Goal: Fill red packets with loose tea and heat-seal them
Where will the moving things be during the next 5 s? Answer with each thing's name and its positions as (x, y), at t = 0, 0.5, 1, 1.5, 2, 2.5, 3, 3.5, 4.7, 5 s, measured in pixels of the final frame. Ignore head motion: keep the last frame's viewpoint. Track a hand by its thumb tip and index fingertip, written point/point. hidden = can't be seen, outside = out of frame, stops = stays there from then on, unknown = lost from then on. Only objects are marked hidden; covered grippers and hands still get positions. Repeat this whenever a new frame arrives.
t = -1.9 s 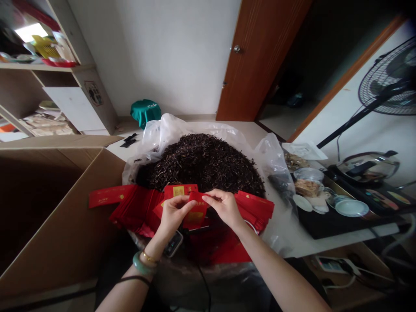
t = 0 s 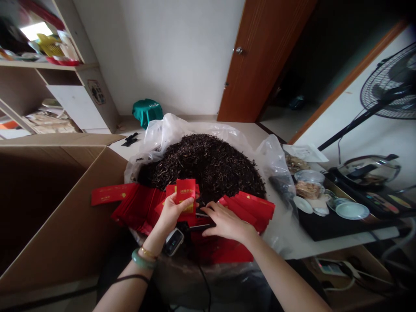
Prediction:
red tea packet with gold label: (186, 200) (189, 201) (185, 199) (190, 203) (196, 213) (197, 215) (197, 216) (197, 216) (192, 206) (185, 200)
black handheld heat sealer: (207, 220) (209, 219) (207, 210) (214, 199) (212, 199) (212, 200) (211, 201) (211, 201) (212, 208) (215, 202)
left hand: (196, 198)/(192, 195) (198, 199)/(194, 197) (195, 197)/(191, 194) (200, 203)/(197, 198) (207, 215)/(204, 210) (208, 216)/(205, 210) (209, 216)/(206, 211) (209, 218)/(206, 211) (202, 206)/(199, 202) (194, 196)/(190, 194)
right hand: (204, 237)/(199, 210) (207, 230)/(200, 210) (209, 218)/(204, 206) (215, 202)/(211, 190) (212, 207)/(210, 190) (211, 205)/(208, 199) (210, 208)/(206, 198) (209, 207)/(207, 201) (214, 220)/(209, 204) (217, 213)/(214, 199)

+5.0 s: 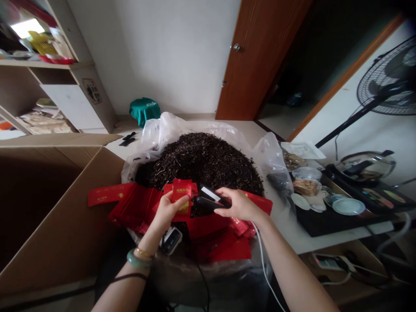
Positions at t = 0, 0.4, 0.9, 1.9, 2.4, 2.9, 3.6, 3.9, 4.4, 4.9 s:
red tea packet with gold label: (182, 199) (163, 192) (151, 190) (93, 193) (104, 188) (106, 189) hidden hidden hidden hidden
black handheld heat sealer: (211, 201) (204, 217) (204, 219) (191, 227) (191, 227) (191, 224) (192, 227) (195, 223) (203, 223) (203, 223)
red tea packet with gold label: (180, 191) (180, 191) (180, 191) (180, 191) (180, 191) (180, 191) (180, 191) (180, 191) (183, 189) (195, 189)
left hand: (191, 195)/(188, 193) (172, 185)/(168, 184) (150, 181)/(152, 180) (84, 196)/(80, 196) (90, 188)/(86, 184) (103, 191)/(95, 185) (56, 194)/(44, 181) (178, 198)/(178, 187) (181, 196)/(181, 184) (185, 191)/(185, 194)
right hand: (215, 212)/(212, 198) (207, 228)/(207, 213) (206, 230)/(206, 213) (205, 227)/(205, 217) (206, 227)/(204, 216) (205, 226)/(203, 215) (208, 226)/(204, 211) (210, 223)/(206, 208) (207, 209)/(204, 198) (209, 195)/(209, 179)

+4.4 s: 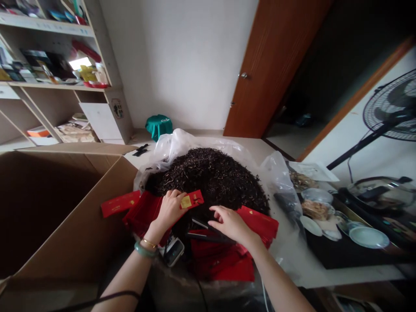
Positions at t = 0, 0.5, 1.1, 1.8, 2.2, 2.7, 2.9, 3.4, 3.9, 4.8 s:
red tea packet with gold label: (189, 200) (201, 201) (204, 210) (209, 209) (212, 204) (208, 214) (205, 214) (207, 215) (205, 216) (209, 212)
left hand: (187, 206)/(187, 195) (191, 202)/(191, 205) (200, 206)/(203, 201) (202, 207)/(207, 205) (201, 203)/(206, 202) (204, 208)/(206, 213) (203, 208)/(201, 212) (203, 209)/(203, 214) (199, 205)/(199, 209) (203, 216)/(209, 199)
right hand: (211, 222)/(209, 210) (213, 208)/(214, 191) (217, 206)/(213, 197) (216, 208)/(220, 217) (217, 207)/(215, 208) (209, 218)/(204, 218) (210, 216)/(205, 214) (208, 217)/(205, 221) (207, 216)/(204, 225) (207, 216)/(206, 218)

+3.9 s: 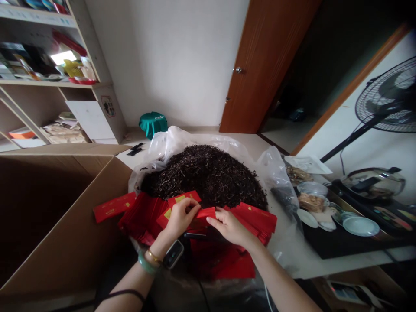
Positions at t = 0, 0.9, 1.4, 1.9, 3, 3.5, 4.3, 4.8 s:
red tea packet with gold label: (204, 215) (208, 211) (207, 212) (206, 216) (200, 208) stops
left hand: (198, 205)/(198, 208) (201, 215)/(207, 198) (200, 217)/(207, 202) (207, 221)/(209, 205) (205, 213)/(202, 200) stops
right hand: (206, 216)/(203, 225) (206, 216)/(205, 217) (205, 219)/(213, 224) unknown

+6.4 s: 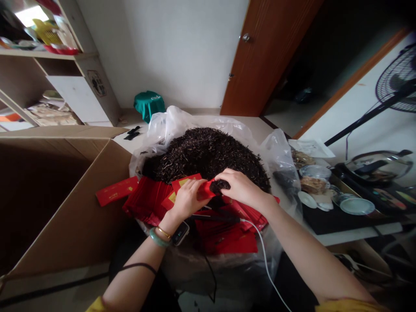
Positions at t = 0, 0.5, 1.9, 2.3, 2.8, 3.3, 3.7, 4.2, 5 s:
handful of dark tea leaves: (221, 185) (220, 184) (213, 184) hidden hidden hidden hidden hidden hidden
right hand: (222, 188)/(212, 182) (220, 186)/(212, 182) (212, 186)/(205, 184) (218, 183)/(213, 181) (214, 200)/(208, 193) (223, 182)/(217, 174) (212, 185)/(204, 176) (214, 181)/(207, 178) (219, 178)/(215, 179)

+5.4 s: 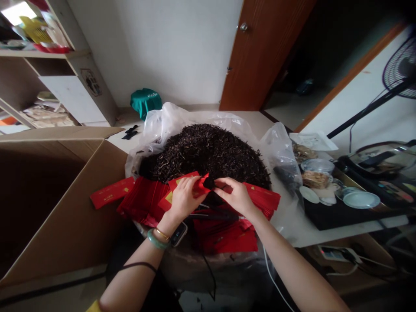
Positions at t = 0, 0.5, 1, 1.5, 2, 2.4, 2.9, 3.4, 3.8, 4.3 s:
red tea packet with gold label: (200, 187) (202, 187) (202, 188) (203, 190) (206, 190) (208, 190) (205, 190) (204, 199) (202, 199) (204, 189)
left hand: (204, 190)/(201, 178) (204, 191)/(202, 179) (204, 191)/(200, 178) (207, 197)/(200, 173) (205, 197)/(200, 172) (206, 198)/(201, 173) (208, 196)/(203, 175) (209, 191)/(206, 190) (206, 188)/(203, 188) (204, 195)/(202, 176)
right hand: (215, 188)/(213, 183) (213, 193)/(212, 189) (208, 189)/(207, 189) (211, 185)/(209, 182) (221, 174)/(216, 169) (219, 177)/(214, 177) (213, 183)/(212, 171) (212, 186)/(209, 184) (208, 188)/(212, 194) (213, 187)/(208, 179)

